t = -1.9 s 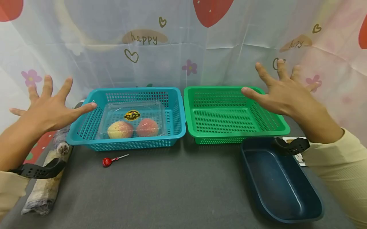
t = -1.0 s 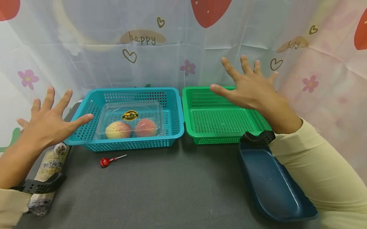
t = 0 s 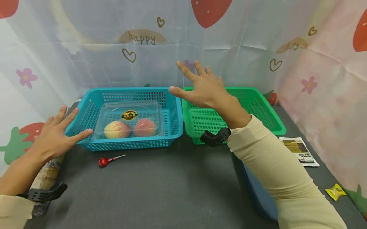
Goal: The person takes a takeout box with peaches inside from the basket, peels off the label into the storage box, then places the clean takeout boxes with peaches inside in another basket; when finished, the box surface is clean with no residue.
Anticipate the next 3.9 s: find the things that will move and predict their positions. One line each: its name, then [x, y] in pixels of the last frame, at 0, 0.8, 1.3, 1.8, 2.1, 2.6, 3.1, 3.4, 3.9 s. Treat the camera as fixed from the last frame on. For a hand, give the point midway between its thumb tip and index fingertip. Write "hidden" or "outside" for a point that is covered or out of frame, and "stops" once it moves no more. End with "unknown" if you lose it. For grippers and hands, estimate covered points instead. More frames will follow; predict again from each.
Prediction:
clear plastic takeout box with two peaches: [130, 120] [130, 120] [130, 120] [130, 120] [130, 120] [129, 120] [134, 116] [137, 109] [146, 103]
round black and gold label sticker: [129, 115] [129, 115] [129, 115] [129, 115] [129, 115] [129, 113] [132, 109] [135, 99] [145, 92]
left hand: [87, 119] [91, 125] [91, 129] stops
right hand: [174, 78] [155, 85] [148, 93] [147, 107] [147, 111] [148, 111] [153, 104] [158, 97] [171, 90]

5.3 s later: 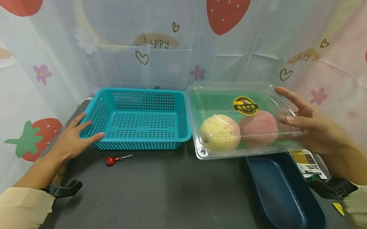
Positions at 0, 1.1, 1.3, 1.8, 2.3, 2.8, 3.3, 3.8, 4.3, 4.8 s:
clear plastic takeout box with two peaches: [243, 121] [270, 136] [260, 139] [237, 150] [217, 160] [202, 172] [197, 180] [194, 184] stops
round black and gold label sticker: [245, 106] [273, 123] [264, 127] [241, 138] [219, 147] [204, 160] [198, 169] [195, 174] stops
right hand: [271, 105] [296, 124] [288, 127] [267, 136] [246, 143] [231, 155] [223, 163] [218, 167] stops

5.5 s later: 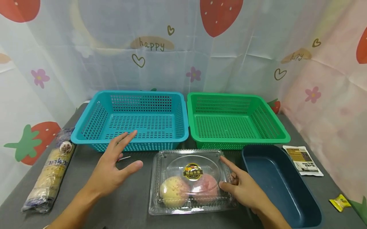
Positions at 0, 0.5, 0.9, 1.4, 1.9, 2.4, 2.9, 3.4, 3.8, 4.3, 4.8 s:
round black and gold label sticker: [193, 172] [193, 171] [192, 172] [192, 172] [192, 172] [192, 172] [192, 173] [196, 169] [215, 161] [242, 159] [260, 168]
left hand: [140, 144] [157, 157] [166, 163] [168, 167] stops
right hand: [214, 165] [214, 165] [214, 165] [215, 158] [196, 155] [188, 160] [188, 163] [196, 158] [211, 149] [234, 146] [251, 156]

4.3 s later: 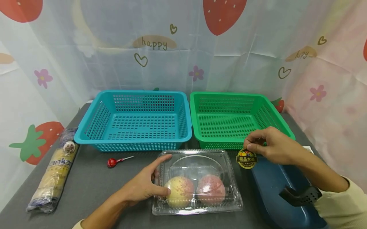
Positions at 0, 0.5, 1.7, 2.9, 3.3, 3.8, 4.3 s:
clear plastic takeout box with two peaches: [196, 182] [197, 182] [196, 182] [196, 181] [196, 182] [200, 183] [210, 163]
round black and gold label sticker: [247, 159] [265, 169] [268, 187] stops
left hand: [169, 168] [170, 169] [169, 170] [168, 170] [168, 170] [171, 169] [177, 148]
right hand: [239, 146] [255, 156] [256, 173] [269, 126] [269, 129] [269, 129] unknown

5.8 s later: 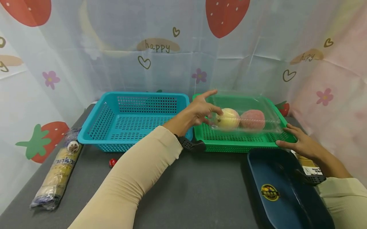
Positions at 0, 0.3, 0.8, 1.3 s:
clear plastic takeout box with two peaches: [243, 114] [242, 116] [241, 126] hidden
left hand: [216, 102] [217, 106] [218, 114] unknown

